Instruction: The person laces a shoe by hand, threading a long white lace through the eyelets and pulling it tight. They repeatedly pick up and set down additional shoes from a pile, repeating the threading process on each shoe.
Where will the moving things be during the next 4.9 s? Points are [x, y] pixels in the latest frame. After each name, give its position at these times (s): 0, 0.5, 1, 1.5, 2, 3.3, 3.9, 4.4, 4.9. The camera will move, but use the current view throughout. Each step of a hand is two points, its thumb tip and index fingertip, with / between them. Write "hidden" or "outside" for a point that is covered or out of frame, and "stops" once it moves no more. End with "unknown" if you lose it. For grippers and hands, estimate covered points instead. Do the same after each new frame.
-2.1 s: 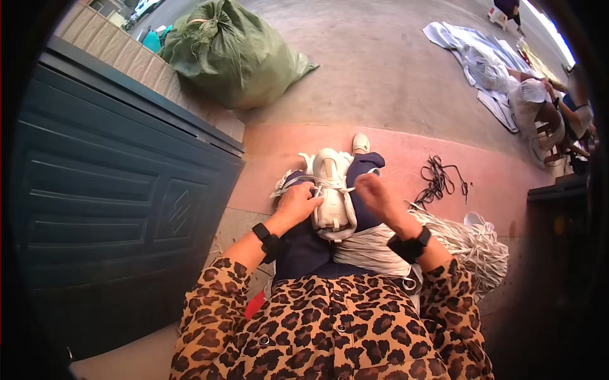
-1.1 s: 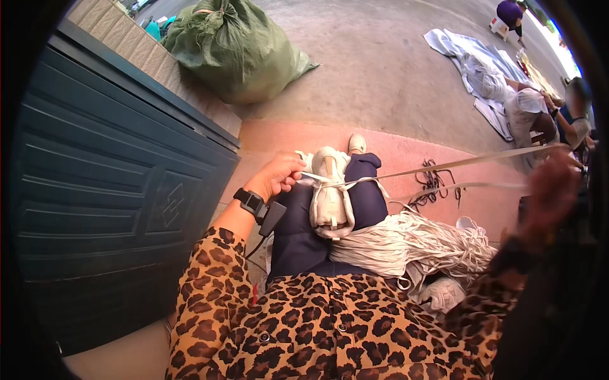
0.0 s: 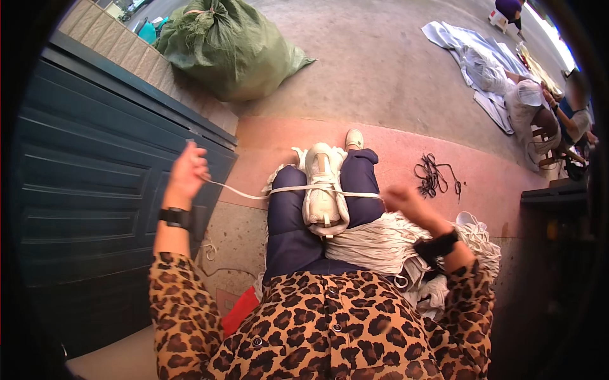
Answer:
long white shoelace: [325, 189] [323, 184] [321, 185] [323, 184] [323, 186] [369, 182] [323, 178] [351, 181] [365, 180]
left hand: [192, 143]/[202, 151] [304, 191]/[306, 189] [302, 189]/[299, 191] [310, 186]/[303, 190] [311, 195]/[305, 193] [320, 173]/[320, 170] [301, 178]/[303, 167] [305, 171]/[307, 165] [280, 129]/[281, 139]
right hand: [383, 200]/[381, 203] [345, 187]/[344, 185] [341, 188]/[343, 187] [338, 188]/[344, 188] [338, 197]/[344, 193] unknown

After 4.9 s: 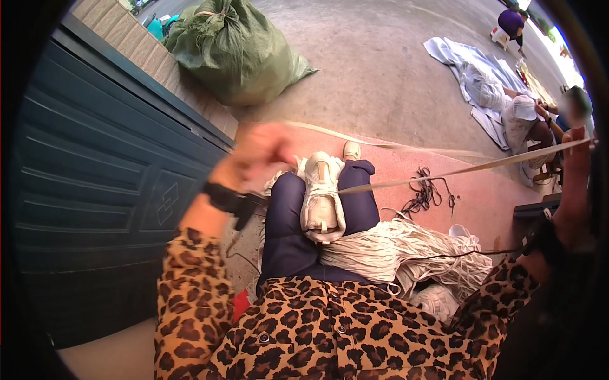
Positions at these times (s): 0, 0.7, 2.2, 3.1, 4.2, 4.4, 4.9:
long white shoelace: [366, 187] [323, 194] stops
left hand: [286, 134]/[286, 145] [287, 179]/[290, 190] [307, 204]/[301, 203] [315, 189]/[315, 188] [318, 205]/[314, 205] [315, 202]/[313, 202] [317, 200]/[319, 185]

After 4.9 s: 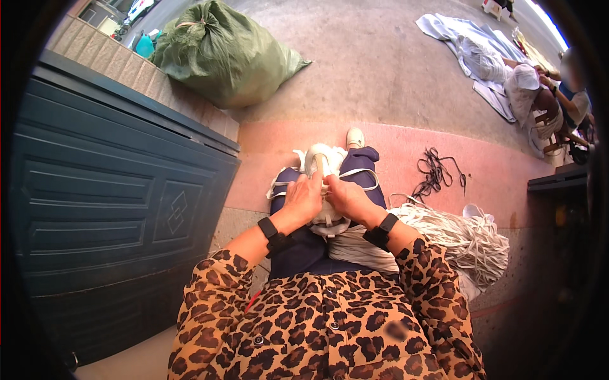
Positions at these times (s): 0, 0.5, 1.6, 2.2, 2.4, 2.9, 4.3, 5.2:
long white shoelace: [324, 186] [331, 185] [316, 189] [324, 186] [322, 186] [316, 188] [309, 193] [313, 194]
left hand: [319, 194]/[320, 178] [328, 200]/[330, 194] [319, 217]/[324, 209] [315, 196]/[320, 178] [295, 193]/[305, 182] [226, 171]/[232, 171] [162, 188]/[165, 189] [166, 191]/[169, 194]
right hand: [331, 197]/[329, 183] [343, 187]/[346, 186] [328, 191]/[327, 188] [334, 185]/[330, 180] [344, 173]/[336, 163] [352, 163]/[352, 161] [340, 197]/[342, 187] [362, 206]/[362, 200]

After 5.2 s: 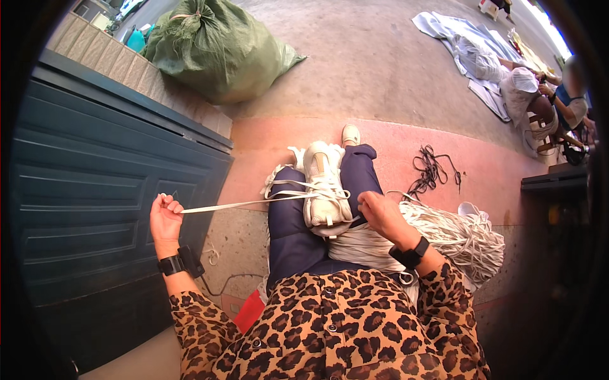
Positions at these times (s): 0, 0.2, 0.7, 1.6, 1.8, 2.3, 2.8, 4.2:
long white shoelace: [312, 194] [311, 194] [311, 196] [316, 187] [320, 191] [327, 196] stops
left hand: [159, 193]/[163, 196] [158, 193]/[162, 196] [123, 206]/[125, 213] [279, 175]/[277, 179] [275, 172]/[275, 178] [280, 172]/[281, 178] [154, 146]/[156, 144] [305, 206]/[303, 204]
right hand: [364, 206]/[363, 200] [349, 195]/[342, 187] [348, 187]/[346, 184] [347, 211]/[355, 218] [417, 203]/[420, 219] [507, 202]/[506, 209] [506, 190]/[502, 191] [352, 205]/[352, 205]

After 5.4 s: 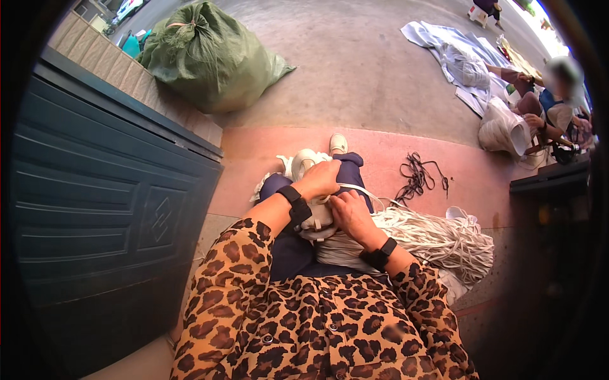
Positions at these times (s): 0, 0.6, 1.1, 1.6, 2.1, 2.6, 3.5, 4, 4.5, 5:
long white shoelace: [343, 188] [316, 189] [313, 197] [323, 195] [334, 208] [311, 200] [321, 196] [302, 198] [356, 193] [310, 202]
left hand: [331, 186]/[338, 165] [327, 166]/[326, 165] [297, 207]/[291, 201] [311, 188]/[311, 184] [335, 193]/[325, 191] [282, 190]/[286, 186] [287, 201]/[287, 200] [271, 194]/[273, 191] [344, 210]/[347, 202] [183, 162]/[186, 163]
right hand: [334, 208]/[335, 202] [337, 187]/[332, 183] [348, 158]/[347, 159] [337, 202]/[335, 189] [333, 220]/[341, 223] [345, 200]/[349, 192] [298, 213]/[299, 207] [356, 186]/[362, 203] [499, 121]/[481, 135] [409, 159]/[403, 154]

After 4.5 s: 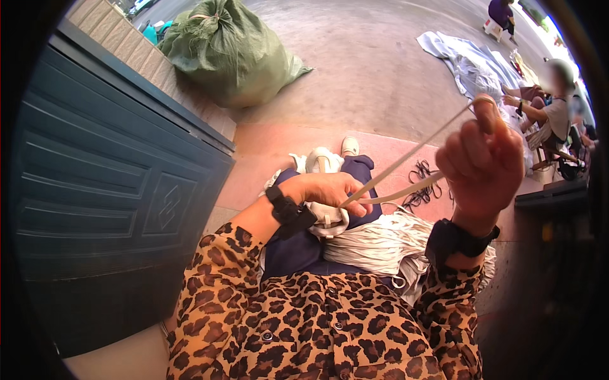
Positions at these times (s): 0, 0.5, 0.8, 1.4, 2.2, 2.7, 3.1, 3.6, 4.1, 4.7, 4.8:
long white shoelace: [376, 188] [327, 197] [326, 196] [325, 196] [326, 193] [325, 195] [328, 195] [336, 190] [369, 195] [325, 196] [322, 195]
left hand: [359, 208]/[363, 200] [201, 147]/[204, 148] [288, 196]/[291, 201] [301, 205]/[299, 206] [304, 203]/[304, 204] [315, 208]/[306, 205] [313, 205]/[310, 201] [328, 187]/[323, 183] [329, 180]/[327, 180] [299, 207]/[296, 206] [295, 202]/[292, 202]
right hand: [513, 125]/[497, 136] [425, 163]/[419, 158] [352, 209]/[352, 208] [346, 206]/[346, 202] [346, 202]/[352, 203] [344, 206]/[352, 207] [349, 203]/[352, 203] [348, 208]/[342, 202] [488, 141]/[480, 130] [339, 214]/[344, 214] [325, 219]/[330, 219]

